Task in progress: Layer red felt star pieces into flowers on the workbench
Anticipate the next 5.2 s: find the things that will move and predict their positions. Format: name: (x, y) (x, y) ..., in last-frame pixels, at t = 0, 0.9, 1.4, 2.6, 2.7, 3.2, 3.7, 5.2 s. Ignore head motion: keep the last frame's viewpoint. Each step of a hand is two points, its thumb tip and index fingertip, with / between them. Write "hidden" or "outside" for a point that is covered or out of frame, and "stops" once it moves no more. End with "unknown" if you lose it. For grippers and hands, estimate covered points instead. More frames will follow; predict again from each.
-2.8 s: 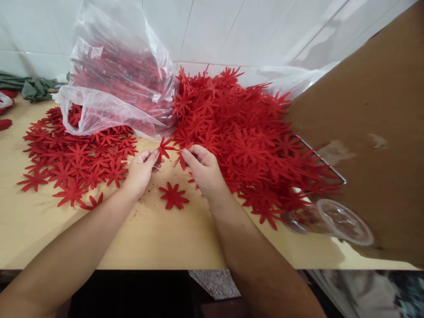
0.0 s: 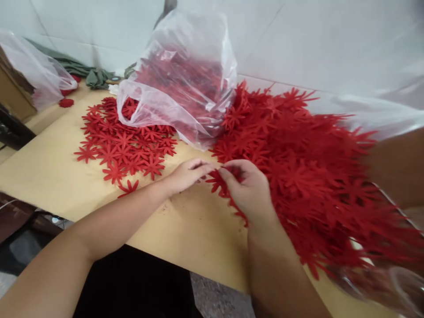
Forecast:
layered red felt star stack: (217, 180) (216, 173) (211, 169) (215, 168) (216, 168) (220, 172) (215, 167) (224, 167)
left hand: (214, 166)/(215, 169) (217, 173)/(214, 171) (209, 169)/(205, 170) (212, 170)/(212, 168) (213, 170)/(212, 168) (216, 173)/(211, 173) (211, 168)/(208, 168) (218, 166)/(213, 166)
right hand: (219, 169)/(221, 169) (220, 162)/(218, 174) (262, 161)/(290, 148) (217, 164)/(219, 167) (218, 164)/(220, 167) (240, 160)/(228, 165) (289, 162)/(343, 147) (214, 176)/(214, 171)

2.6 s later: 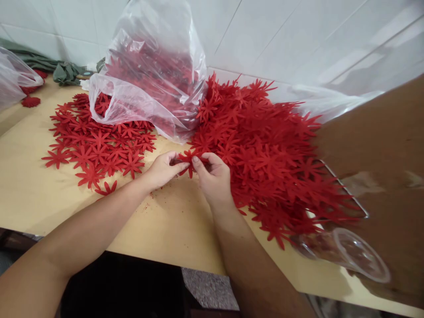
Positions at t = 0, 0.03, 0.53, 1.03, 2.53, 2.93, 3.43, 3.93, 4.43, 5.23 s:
layered red felt star stack: (190, 162) (191, 162) (195, 165) (190, 161) (197, 160) (182, 150) (197, 163) (201, 163) (205, 167) (202, 167)
left hand: (189, 164)/(189, 162) (189, 164)/(189, 162) (193, 167)/(188, 167) (188, 162)/(185, 162) (193, 159)/(189, 160) (181, 150)/(176, 151) (195, 163)/(191, 163) (197, 167)/(195, 164) (200, 170)/(195, 170) (200, 165)/(195, 165)
right hand: (192, 158)/(195, 160) (193, 158)/(196, 160) (212, 152)/(203, 158) (253, 150)/(294, 132) (189, 170)/(189, 165) (232, 159)/(234, 166) (191, 169)/(188, 160) (198, 165)/(196, 174) (201, 166)/(199, 172) (195, 169)/(187, 173)

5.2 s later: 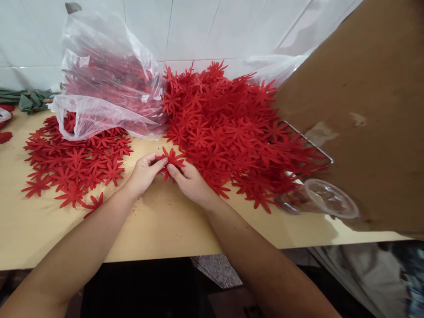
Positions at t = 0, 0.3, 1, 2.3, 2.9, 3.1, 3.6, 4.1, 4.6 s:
left hand: (171, 160)/(169, 161) (154, 149)/(155, 151) (166, 158)/(162, 157) (169, 162)/(165, 161) (170, 162)/(168, 164) (171, 163)/(169, 165) (170, 161)/(167, 162) (168, 161)/(166, 162) (166, 161)/(165, 163)
right hand: (167, 165)/(163, 170) (167, 168)/(165, 172) (175, 161)/(179, 174) (285, 198)/(297, 200) (167, 164)/(165, 166) (171, 163)/(174, 173) (324, 195)/(358, 200) (300, 177)/(331, 197) (162, 164)/(161, 168)

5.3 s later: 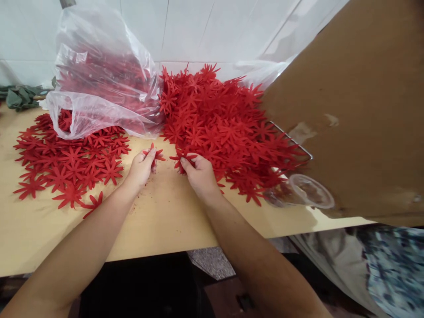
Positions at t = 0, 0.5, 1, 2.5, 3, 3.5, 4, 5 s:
layered red felt star stack: (156, 156) (169, 160) (170, 163) (166, 163) (154, 149) (161, 163) (170, 166) (164, 161)
left hand: (156, 148)/(161, 157) (165, 154)/(165, 162) (165, 156)/(162, 158) (164, 155)/(160, 157) (153, 150)/(148, 153) (164, 163)/(158, 162) (178, 164)/(172, 163) (162, 155)/(157, 159)
right hand: (178, 157)/(180, 162) (179, 155)/(185, 173) (168, 167)/(169, 171) (168, 166)/(171, 174) (174, 161)/(181, 174) (185, 154)/(189, 170) (180, 157)/(184, 172) (172, 165)/(174, 171)

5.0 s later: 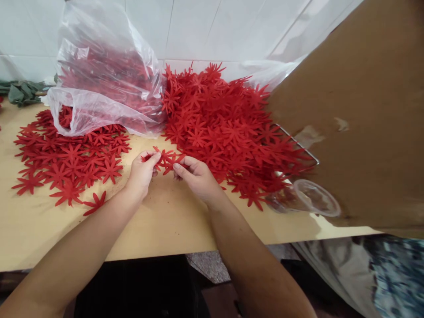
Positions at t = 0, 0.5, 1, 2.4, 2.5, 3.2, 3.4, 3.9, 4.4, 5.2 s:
layered red felt star stack: (164, 161) (151, 149) (168, 162) (174, 162) stops
left hand: (162, 155)/(157, 159) (149, 148)/(142, 151) (168, 160)/(164, 163) (173, 163)/(170, 159) (174, 163)/(171, 160) (176, 164)/(171, 161) (178, 164)/(172, 163) (173, 159)/(172, 161) (178, 162)/(176, 166) (176, 162)/(173, 162)
right hand: (172, 166)/(174, 171) (195, 153)/(198, 160) (177, 158)/(176, 164) (176, 160)/(176, 164) (177, 160)/(178, 168) (176, 160)/(178, 168) (176, 160)/(176, 168) (184, 154)/(185, 167) (184, 151)/(185, 167) (178, 154)/(180, 168)

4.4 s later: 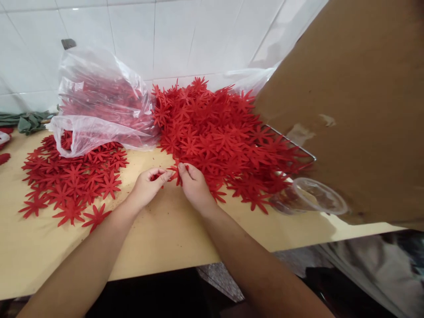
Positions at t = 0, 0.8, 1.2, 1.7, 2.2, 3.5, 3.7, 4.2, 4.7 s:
layered red felt star stack: (173, 174) (171, 175) (170, 175) (168, 177) (167, 178) (162, 169) (166, 172) (168, 174) (147, 174)
left hand: (174, 173)/(173, 177) (172, 173)/(170, 173) (169, 174)/(167, 173) (166, 172)/(164, 172) (167, 173)/(166, 172) (156, 165)/(153, 168) (162, 168)/(158, 170) (163, 170)/(161, 171) (142, 157)/(163, 167)
right hand: (179, 162)/(182, 178) (173, 166)/(177, 178) (171, 167)/(173, 179) (166, 170)/(168, 181) (167, 173)/(167, 177) (168, 172)/(164, 168) (173, 165)/(171, 176) (163, 175)/(161, 174) (148, 179)/(145, 172)

